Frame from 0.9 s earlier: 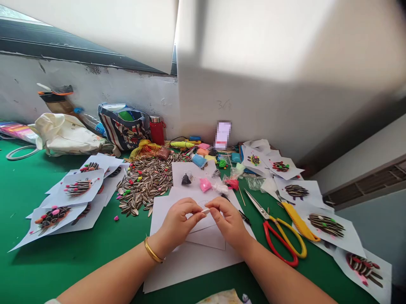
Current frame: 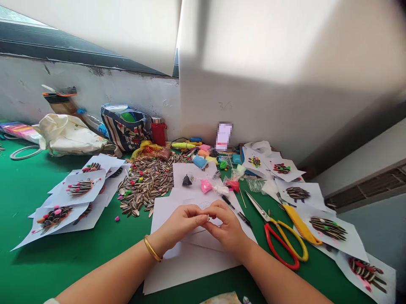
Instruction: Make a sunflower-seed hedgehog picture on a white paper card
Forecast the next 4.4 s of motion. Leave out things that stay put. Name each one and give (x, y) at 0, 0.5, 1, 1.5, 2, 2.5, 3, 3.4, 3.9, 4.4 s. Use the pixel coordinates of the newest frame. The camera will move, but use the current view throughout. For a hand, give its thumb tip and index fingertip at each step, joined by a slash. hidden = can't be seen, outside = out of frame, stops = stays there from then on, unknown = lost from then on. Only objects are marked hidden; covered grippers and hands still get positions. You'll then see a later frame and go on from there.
left hand: (209, 217)/(207, 222) (210, 218)/(207, 222) (208, 214)/(205, 222) (208, 214)/(205, 217) (206, 215)/(202, 219) (206, 215)/(202, 218) (207, 211)/(202, 216) (206, 213)/(203, 215) (205, 211)/(203, 214) (204, 213)/(206, 211)
right hand: (203, 222)/(200, 216) (203, 222)/(200, 217) (205, 220)/(202, 214) (209, 212)/(210, 218) (208, 213)/(207, 216) (210, 211)/(209, 215) (208, 212)/(209, 216) (208, 212)/(208, 216) (206, 214)/(207, 219) (207, 215)/(206, 218)

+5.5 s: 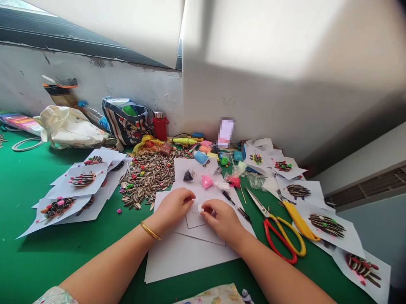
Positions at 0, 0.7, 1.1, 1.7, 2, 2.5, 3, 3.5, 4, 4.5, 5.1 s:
pink sculpting tool: hidden hidden hidden hidden hidden hidden hidden hidden (228, 183) (224, 194) (216, 216)
left hand: (192, 201)/(195, 200) (191, 207)/(196, 208) (192, 207)/(197, 209) (192, 208)/(197, 208) (193, 208)/(198, 210) (191, 209)/(198, 203) (195, 215)/(201, 201) (196, 216)/(201, 201) (195, 216)/(200, 202) (195, 219)/(201, 201) (194, 218)/(198, 205)
right hand: (204, 212)/(202, 210) (201, 216)/(200, 212) (206, 211)/(199, 208) (206, 212)/(199, 208) (205, 215)/(199, 213) (217, 206)/(215, 207) (231, 193)/(231, 193) (235, 190)/(227, 180) (232, 187)/(232, 187) (246, 192)/(245, 191) (211, 211)/(203, 209)

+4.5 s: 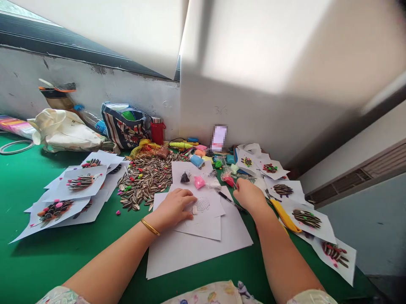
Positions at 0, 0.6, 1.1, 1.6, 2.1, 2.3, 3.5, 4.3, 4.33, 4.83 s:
pink sculpting tool: (218, 194) (212, 213) (211, 214) (213, 209) (211, 211) (211, 212) (208, 216) stops
left hand: (192, 217)/(198, 201) (192, 217)/(195, 205) (189, 217)/(193, 211) stops
right hand: (239, 192)/(237, 191) (207, 209)/(200, 207) (205, 209)/(198, 207) (206, 207)/(200, 206) (205, 208)/(198, 206) (204, 208)/(198, 206) (207, 215)/(203, 216) stops

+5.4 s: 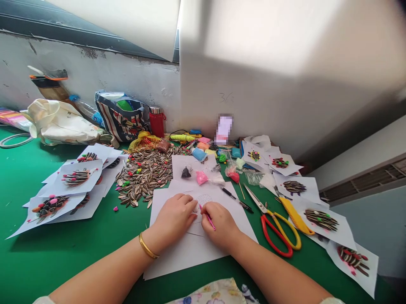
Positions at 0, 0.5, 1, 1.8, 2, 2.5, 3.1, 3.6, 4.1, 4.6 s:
right hand: (207, 216)/(204, 217) (208, 216)/(205, 218) (209, 214)/(205, 215) (207, 213)/(204, 215) (206, 214)/(203, 216) (207, 214)/(203, 215) (208, 211)/(206, 209) (207, 218)/(206, 221) (209, 215)/(205, 213) (210, 209)/(205, 208)

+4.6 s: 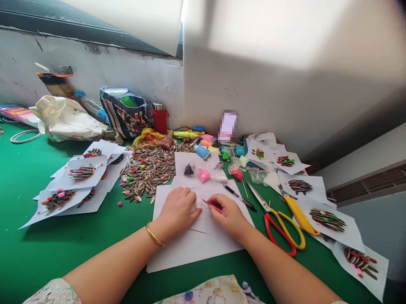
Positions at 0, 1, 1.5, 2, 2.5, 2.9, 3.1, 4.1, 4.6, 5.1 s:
left hand: (198, 209)/(194, 204) (196, 218)/(199, 205) (196, 219)/(199, 204) (196, 217)/(200, 202) (195, 215)/(200, 202) (194, 216)/(200, 202) (193, 215)/(199, 202) (197, 214)/(203, 209) (201, 209)/(197, 207) (198, 207)/(199, 206)
right hand: (212, 206)/(208, 205) (212, 205)/(206, 196) (210, 203)/(205, 200) (210, 202)/(205, 201) (210, 203)/(205, 201) (210, 204)/(205, 202) (211, 204)/(206, 202) (215, 205)/(210, 206) (216, 207)/(211, 210) (209, 205)/(204, 206)

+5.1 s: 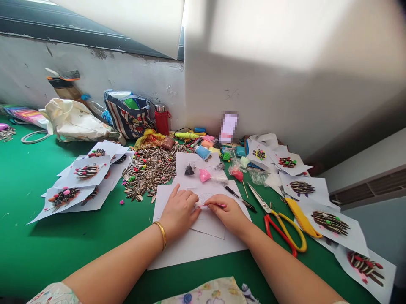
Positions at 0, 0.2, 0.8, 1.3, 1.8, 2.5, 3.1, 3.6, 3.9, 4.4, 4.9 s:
left hand: (198, 207)/(198, 205) (198, 208)/(198, 205) (197, 207)/(198, 205) (197, 207)/(198, 205) (197, 207)/(197, 205) (193, 207)/(197, 207) (189, 203)/(192, 206) (191, 206)/(196, 205) (192, 208)/(194, 205) (184, 202)/(191, 202) (194, 207)/(192, 206)

